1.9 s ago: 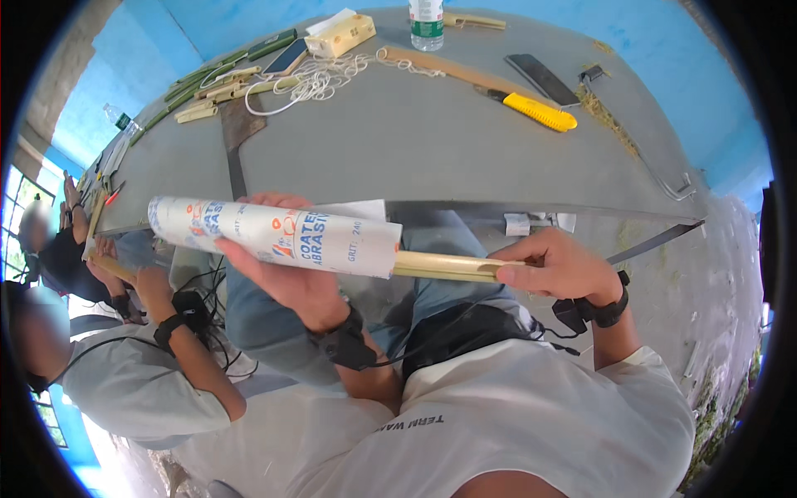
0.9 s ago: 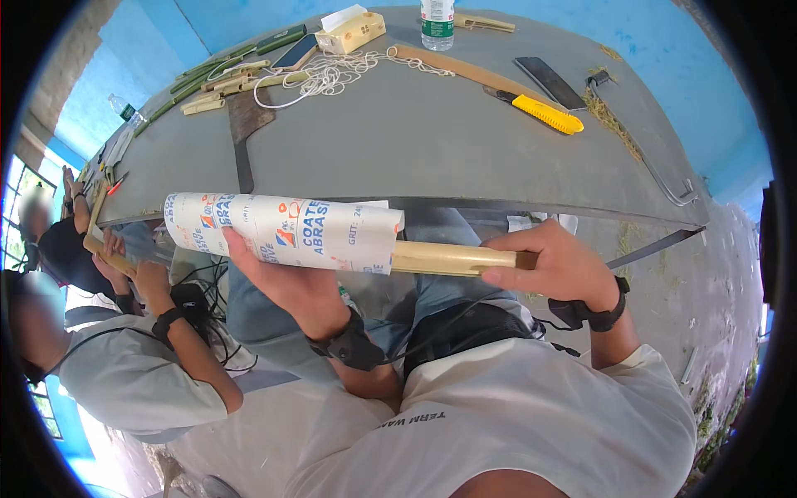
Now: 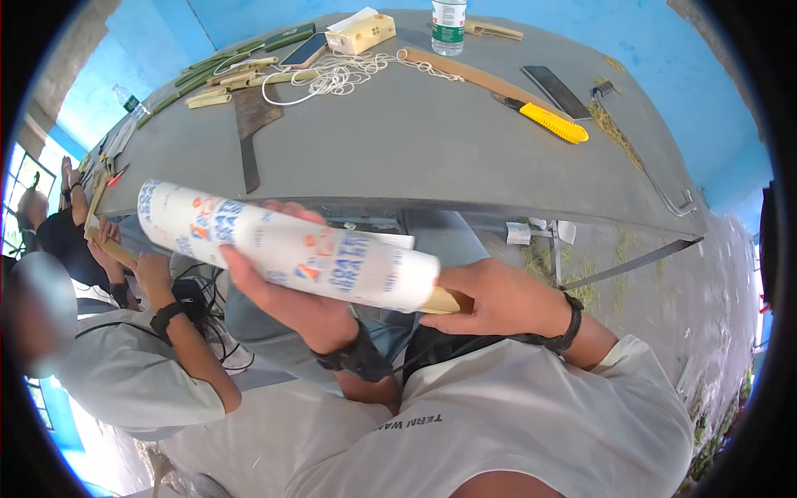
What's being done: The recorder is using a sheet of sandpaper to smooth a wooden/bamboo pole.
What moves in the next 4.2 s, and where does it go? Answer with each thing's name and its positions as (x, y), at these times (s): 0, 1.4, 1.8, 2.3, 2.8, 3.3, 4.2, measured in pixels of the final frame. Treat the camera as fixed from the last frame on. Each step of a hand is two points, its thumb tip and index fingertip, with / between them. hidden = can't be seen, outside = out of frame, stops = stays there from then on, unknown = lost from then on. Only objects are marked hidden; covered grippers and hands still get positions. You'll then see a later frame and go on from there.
white printed sandpaper sheet: (286, 249) (304, 233) (302, 231) (262, 244) (328, 216) (305, 231) (346, 210)
pale bamboo pole: (443, 300) (438, 301) (438, 304) (420, 299) (456, 304) (446, 302) (473, 302)
left hand: (213, 263)/(244, 211) (238, 237)/(280, 202) (235, 239)/(275, 202) (223, 247)/(259, 216) (266, 231)/(293, 196) (252, 234)/(287, 206) (284, 222)/(310, 187)
right hand: (432, 329)/(412, 279) (436, 327)/(447, 318) (430, 328)/(443, 320) (447, 328)/(459, 315) (444, 316)/(448, 306) (446, 325)/(455, 315) (460, 317)/(467, 305)

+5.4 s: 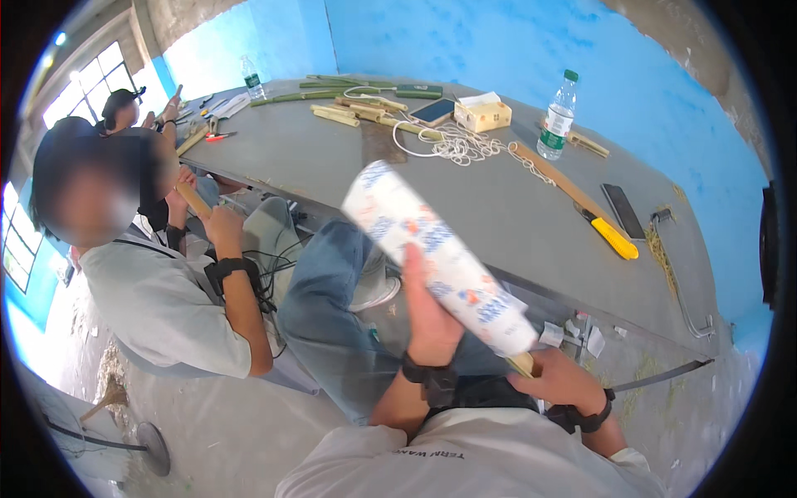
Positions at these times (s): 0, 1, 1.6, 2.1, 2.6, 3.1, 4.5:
white printed sandpaper sheet: (438, 256) (387, 259) (448, 265) (416, 263) (469, 255) (419, 258) (394, 264)
pale bamboo pole: (522, 362) (484, 352) (497, 350) (508, 348) (523, 351) (538, 354) (500, 350)
left hand: (397, 249)/(423, 230) (347, 247)/(386, 231) (393, 250)/(433, 240) (378, 251)/(418, 240) (420, 255)/(458, 240) (383, 255)/(429, 237) (354, 251)/(395, 240)
right hand: (510, 382)/(523, 377) (495, 382)/(505, 377) (498, 369)/(501, 362) (506, 370)/(514, 364) (513, 369)/(514, 356) (521, 370)/(527, 358) (498, 372)/(508, 365)

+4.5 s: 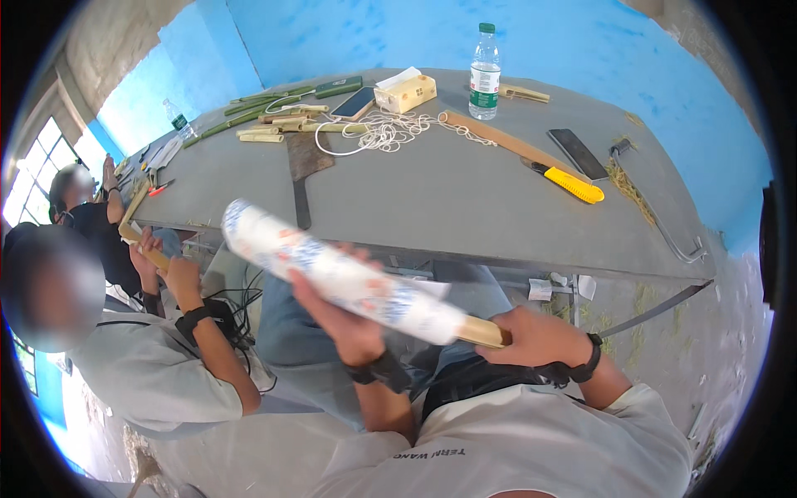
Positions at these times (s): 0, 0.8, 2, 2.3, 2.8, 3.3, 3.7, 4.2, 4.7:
white printed sandpaper sheet: (341, 274) (370, 263) (378, 260) (364, 265) (328, 276) (351, 269) (370, 266) (370, 271) (335, 280)
pale bamboo pole: (479, 331) (486, 337) (482, 339) (480, 340) (459, 333) (471, 334) (482, 337) (495, 325) (479, 327)
left hand: (297, 272)/(338, 248) (308, 270)/(346, 244) (319, 267)/(358, 242) (300, 273)/(341, 241) (281, 278)/(321, 250) (302, 273)/(343, 246) (306, 273)/(348, 245) (310, 273)/(352, 245) (285, 280)/(325, 250)
right hand: (481, 355)/(493, 344) (472, 354)/(481, 343) (474, 349)/(476, 340) (459, 358)/(474, 352) (471, 357)/(483, 351) (473, 357)/(479, 347) (473, 357)/(488, 348) (487, 344)/(498, 333) (497, 356)/(514, 346)

